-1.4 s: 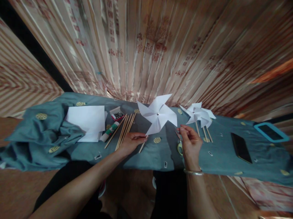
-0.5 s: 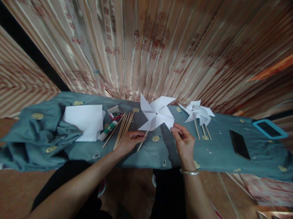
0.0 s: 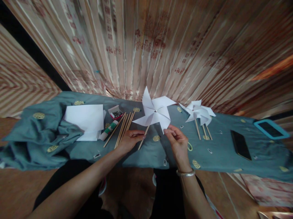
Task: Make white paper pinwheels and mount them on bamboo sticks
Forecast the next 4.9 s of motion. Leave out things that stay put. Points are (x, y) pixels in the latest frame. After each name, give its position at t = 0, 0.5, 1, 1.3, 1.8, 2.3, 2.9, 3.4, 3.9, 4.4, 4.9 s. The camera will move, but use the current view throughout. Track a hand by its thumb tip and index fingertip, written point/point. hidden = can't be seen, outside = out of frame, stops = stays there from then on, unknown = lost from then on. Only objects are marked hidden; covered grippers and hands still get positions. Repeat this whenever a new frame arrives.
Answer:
white paper pinwheel on a bamboo stick: (155, 112) (155, 112) (157, 113) (155, 111) (162, 119) (159, 115) (156, 113) (157, 113) (157, 114) (157, 113) (146, 102)
left hand: (146, 137)/(146, 134) (147, 136)/(146, 133) (148, 137)/(148, 135) (148, 136)/(147, 134) (150, 143)/(150, 140) (148, 140)/(148, 136) (147, 137)/(146, 134) (147, 137)/(147, 134) (148, 138)/(148, 135) (149, 138)/(148, 135) (144, 131)/(143, 127)
right hand: (165, 130)/(166, 126) (159, 132)/(159, 129) (150, 135)/(150, 132) (160, 131)/(158, 133) (179, 126)/(181, 122) (172, 128)/(174, 124) (161, 130)/(163, 127) (153, 131)/(155, 131) (149, 131)/(150, 128) (151, 131)/(151, 132) (140, 140)/(138, 139)

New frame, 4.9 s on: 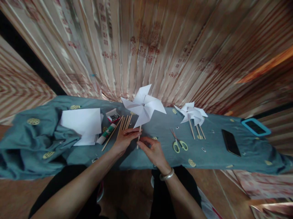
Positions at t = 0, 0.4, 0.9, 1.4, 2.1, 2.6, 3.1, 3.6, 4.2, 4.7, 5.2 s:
white paper pinwheel on a bamboo stick: (144, 106) (148, 110) (157, 121) (153, 117) (153, 114) (152, 112) (147, 109) (165, 96) (178, 108) (180, 111) (179, 112)
left hand: (142, 133)/(141, 130) (145, 139)/(143, 135) (148, 148)/(147, 144) (148, 144)/(146, 141) (149, 140)/(146, 137) (149, 139)/(146, 135) (149, 138)/(146, 134) (147, 137)/(145, 133) (145, 134)/(145, 139) stops
right hand: (139, 142)/(136, 141) (170, 130)/(167, 132) (174, 132)/(175, 131) (164, 135)/(164, 135) (155, 135)/(154, 137) (151, 138)/(150, 140) (142, 146)/(141, 148) (154, 131)/(153, 134) (182, 131)/(182, 133) (186, 132)/(187, 134) unknown

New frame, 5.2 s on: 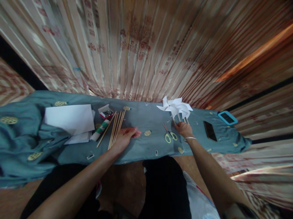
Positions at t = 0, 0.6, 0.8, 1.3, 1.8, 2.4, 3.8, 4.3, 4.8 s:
left hand: (139, 127)/(140, 132) (139, 132)/(139, 134) (133, 129)/(134, 134) (117, 133)/(120, 130) (116, 133)/(119, 134) (116, 134)/(119, 134) (89, 135)/(89, 126) (86, 129)/(89, 129) (79, 126)/(80, 128)

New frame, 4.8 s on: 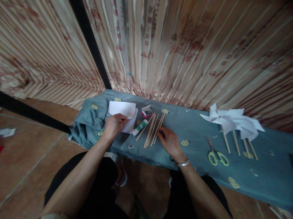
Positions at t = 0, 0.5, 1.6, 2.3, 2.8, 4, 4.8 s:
square sheet of white paper: (125, 118) (124, 119) (182, 142) (182, 140) (177, 138) stops
left hand: (128, 118)/(128, 120) (126, 116)/(126, 116) (184, 155)/(184, 156) (174, 150)/(181, 140) (178, 168)/(181, 151) unknown
right hand: (159, 133)/(157, 130) (159, 133)/(157, 130) (184, 163)/(183, 149) (187, 141)/(186, 135) (185, 138)/(184, 132) (185, 137)/(184, 131) (183, 143)/(190, 134)

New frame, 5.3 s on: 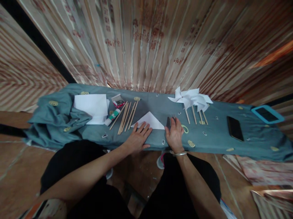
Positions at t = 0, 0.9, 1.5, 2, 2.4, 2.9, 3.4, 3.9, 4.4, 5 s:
square sheet of white paper: (148, 122) (149, 122) (149, 123) (149, 124) (152, 126) (155, 129) (156, 134) (157, 131) (156, 133) (154, 134)
left hand: (150, 146)/(152, 130) (137, 147)/(141, 132) (135, 147)/(138, 133) (137, 146)/(138, 133) (140, 144)/(139, 132) (145, 129)/(147, 118) (146, 129)/(151, 130) (145, 138)/(152, 135) (148, 140)/(151, 141) (142, 141)/(146, 141)
right hand: (167, 126)/(171, 118) (160, 134)/(153, 128) (162, 135)/(157, 127) (162, 127)/(162, 122) (164, 128)/(163, 128) (165, 134)/(165, 129) (163, 130)/(162, 129) (170, 127)/(168, 129) (171, 135)/(168, 124) (165, 145)/(157, 138)

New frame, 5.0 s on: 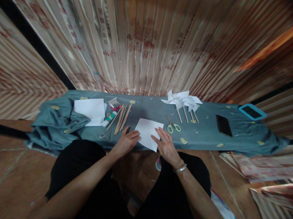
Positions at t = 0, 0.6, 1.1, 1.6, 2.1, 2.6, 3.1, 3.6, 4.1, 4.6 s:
square sheet of white paper: (148, 133) (144, 130) (146, 135) (145, 131) (144, 131) stops
left hand: (137, 140)/(141, 140) (138, 139)/(139, 139) (137, 142)/(139, 141) (135, 136)/(135, 139) (139, 140)/(144, 133) (145, 150)/(147, 136) stops
right hand: (159, 142)/(151, 136) (153, 133)/(151, 134) (155, 143)/(146, 136) (152, 134)/(151, 135) (151, 130)/(150, 131) (150, 129)/(149, 128) (149, 128)/(149, 128) (149, 128)/(148, 128) (150, 128)/(149, 127) (149, 135)/(156, 124)

